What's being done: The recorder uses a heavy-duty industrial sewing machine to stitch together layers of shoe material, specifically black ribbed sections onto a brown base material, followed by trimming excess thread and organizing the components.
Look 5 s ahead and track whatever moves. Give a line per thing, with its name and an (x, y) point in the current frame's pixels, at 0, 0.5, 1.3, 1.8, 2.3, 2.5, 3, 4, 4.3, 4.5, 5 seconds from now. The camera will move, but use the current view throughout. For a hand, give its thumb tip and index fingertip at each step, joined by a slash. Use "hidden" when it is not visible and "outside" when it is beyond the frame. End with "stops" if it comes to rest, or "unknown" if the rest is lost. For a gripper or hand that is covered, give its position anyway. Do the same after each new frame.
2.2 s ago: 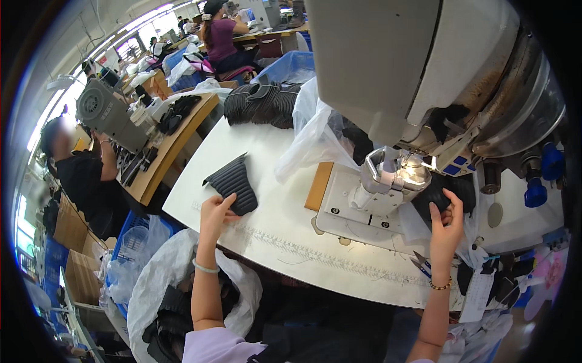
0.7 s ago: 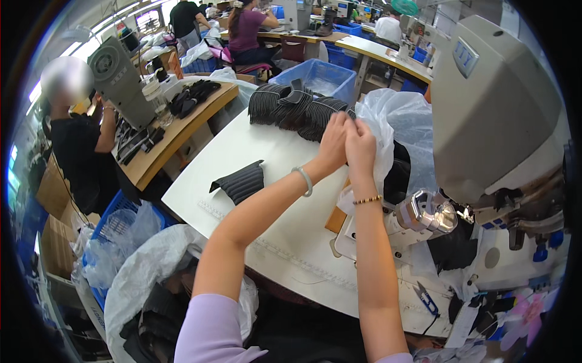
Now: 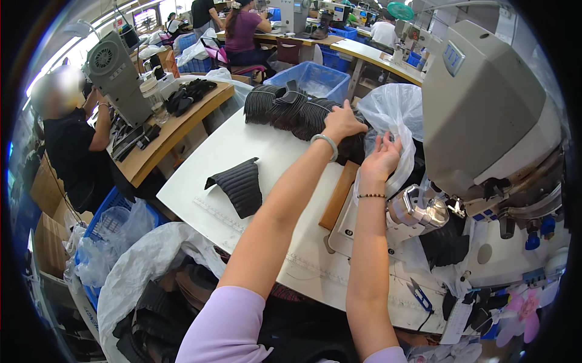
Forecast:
stack of brown leather strips: (351, 141) (306, 199) (309, 224) (316, 240) (300, 209) (302, 211) (296, 200) stops
translucent white plastic bag: (393, 125) (374, 179) stops
left hand: (365, 131)/(341, 102) (317, 210)/(300, 162) (288, 254)/(309, 196) (299, 229)/(339, 231) (289, 200)/(320, 198) (281, 195)/(321, 188) (318, 238)/(331, 215) (312, 203)/(317, 196) (321, 202)/(319, 185) (325, 201)/(319, 175) (326, 201)/(326, 178)
right hand: (387, 137)/(397, 135) (317, 177)/(323, 172) (356, 207)/(352, 217) (341, 256)/(341, 235) (308, 233)/(329, 213) (315, 237)/(335, 220) (406, 306)/(406, 301) (436, 318)/(436, 316) (454, 349)/(456, 347) (476, 335)/(483, 328) (436, 251)/(428, 221)

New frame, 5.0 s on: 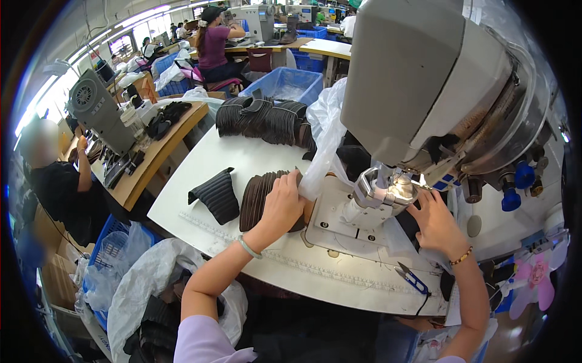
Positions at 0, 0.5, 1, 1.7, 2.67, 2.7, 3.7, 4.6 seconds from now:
brown leather strip: hidden (278, 165) (374, 214) (369, 233) (378, 234) (379, 234) (387, 234) (387, 233)
black ribbed shoe piece: (416, 222) (436, 219) (451, 214) (396, 230) (399, 228) (399, 228) (404, 228) (405, 224)
left hand: (302, 197)/(298, 175) (285, 183)/(286, 163) (367, 196)/(374, 161) (353, 213)/(376, 203) (361, 218)/(381, 207) (361, 218)/(381, 207) (362, 211)/(387, 195) (367, 210)/(385, 193)
right hand: (422, 230)/(407, 201) (448, 224)/(441, 192) (460, 217)/(475, 194) (401, 232)/(408, 215) (399, 231)/(398, 219) (399, 231)/(397, 219) (396, 228)/(403, 213) (401, 228)/(406, 212)

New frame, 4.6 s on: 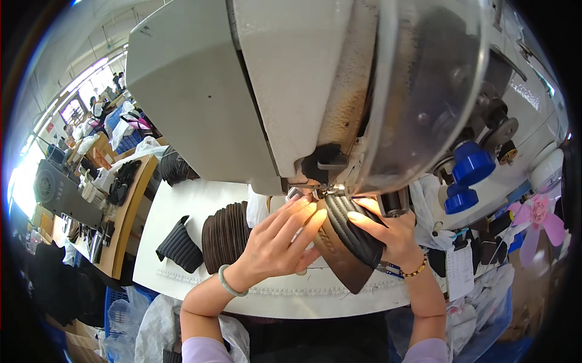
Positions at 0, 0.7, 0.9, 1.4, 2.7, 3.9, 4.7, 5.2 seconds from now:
brown leather strip: (335, 250) (329, 251) (329, 253) (319, 256) (335, 248) (332, 250) (336, 250) (332, 240)
black ribbed shoe piece: (356, 231) (345, 229) (344, 227) (345, 230) (351, 226) (344, 225) (344, 222) (344, 216)
left hand: (307, 230)/(318, 210) (307, 247)/(320, 231) (305, 243)/(319, 230) (302, 240)/(313, 230) (312, 252)/(322, 234) (309, 252)/(321, 235) (309, 255)/(323, 238) (307, 243)/(319, 223)
right hand: (355, 234)/(351, 220) (348, 241)/(346, 233) (342, 239)/(342, 238) (338, 244)/(341, 240) (346, 244)/(343, 237) (340, 240)/(337, 231) (344, 240)/(340, 233) (346, 232)/(340, 223)

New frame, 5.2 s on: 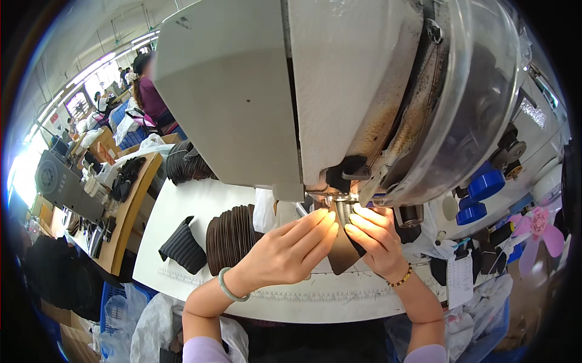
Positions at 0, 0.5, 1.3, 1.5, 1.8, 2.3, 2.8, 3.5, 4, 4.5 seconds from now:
brown leather strip: (340, 245) (335, 236) (331, 233) (329, 215) (325, 212) (324, 214) (323, 208) (328, 212) (326, 206) (325, 205)
black ribbed shoe piece: (352, 222) (348, 216) (344, 217) (343, 215) (344, 212) (347, 218) (345, 213) (348, 214) (355, 212) (366, 212)
left hand: (315, 247)/(328, 228) (312, 237)/(327, 221) (313, 242)/(328, 227) (326, 242)/(334, 231) (329, 242)/(336, 236) (327, 246)/(339, 241) (321, 233)/(329, 225) (320, 239)/(327, 227) (316, 235)/(328, 217) (314, 230)/(325, 216)
right hand: (353, 237)/(347, 228) (348, 232)/(341, 221) (355, 229)/(346, 224) (347, 231)/(343, 225) (345, 232)/(342, 226) (349, 237)/(346, 231) (348, 227)/(346, 220) (348, 227)/(346, 221) (342, 228)/(344, 218) (351, 225)/(366, 205)

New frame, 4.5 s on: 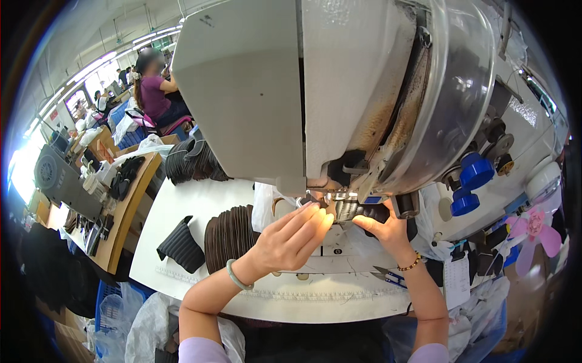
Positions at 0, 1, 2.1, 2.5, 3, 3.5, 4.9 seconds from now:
brown leather strip: (324, 204) hidden hidden hidden (340, 256) (330, 261) (300, 273)
black ribbed shoe piece: (364, 212) (371, 210) (376, 207) (384, 219) (340, 288) (325, 294) (333, 272)
left hand: (313, 229)/(324, 215) (319, 225)/(320, 220) (321, 215)/(319, 208) (306, 218)/(310, 204) (307, 266)/(318, 259) (289, 263)/(301, 262) (292, 274)/(305, 253)
right hand: (349, 225)/(363, 206) (356, 215)/(360, 203) (360, 205)/(368, 186) (391, 196)/(389, 178) (347, 292)/(352, 265) (343, 278)/(340, 265) (316, 298)/(301, 286)

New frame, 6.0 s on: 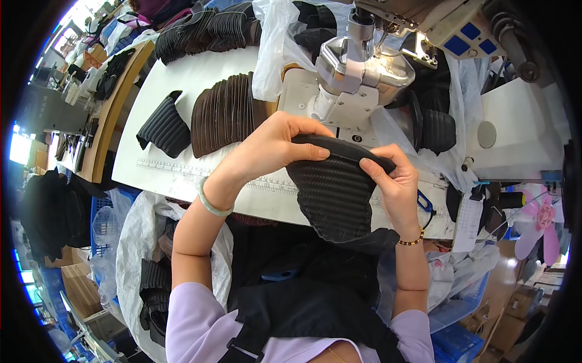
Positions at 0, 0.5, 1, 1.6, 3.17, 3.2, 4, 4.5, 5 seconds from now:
brown leather strip: (344, 148) (346, 147) (343, 147) (228, 170) hidden hidden hidden hidden hidden
black ribbed shoe piece: (336, 195) (338, 193) (334, 194) (273, 198) (156, 130) stops
brown leather strip: hidden hidden hidden hidden hidden hidden (193, 77) (325, 150) (326, 164)
black ribbed shoe piece: (436, 130) (436, 130) (436, 130) (436, 130) (446, 115) (446, 114) (365, 180) (376, 185) (368, 139)
left hand: (328, 154)/(335, 146) (329, 154)/(337, 146) (325, 156)/(333, 147) (219, 148)/(228, 138) (268, 106)/(253, 84) (267, 106)/(250, 82) (203, 83)/(185, 60) (318, 134)/(342, 128) (365, 126)/(351, 130)
right hand: (363, 162)/(364, 157) (364, 160)/(368, 158) (359, 162)/(366, 157) (299, 206)/(263, 180) (445, 118)/(457, 110) (449, 119)/(461, 111) (370, 181)/(394, 167) (394, 193)/(404, 156) (415, 143)/(423, 98)

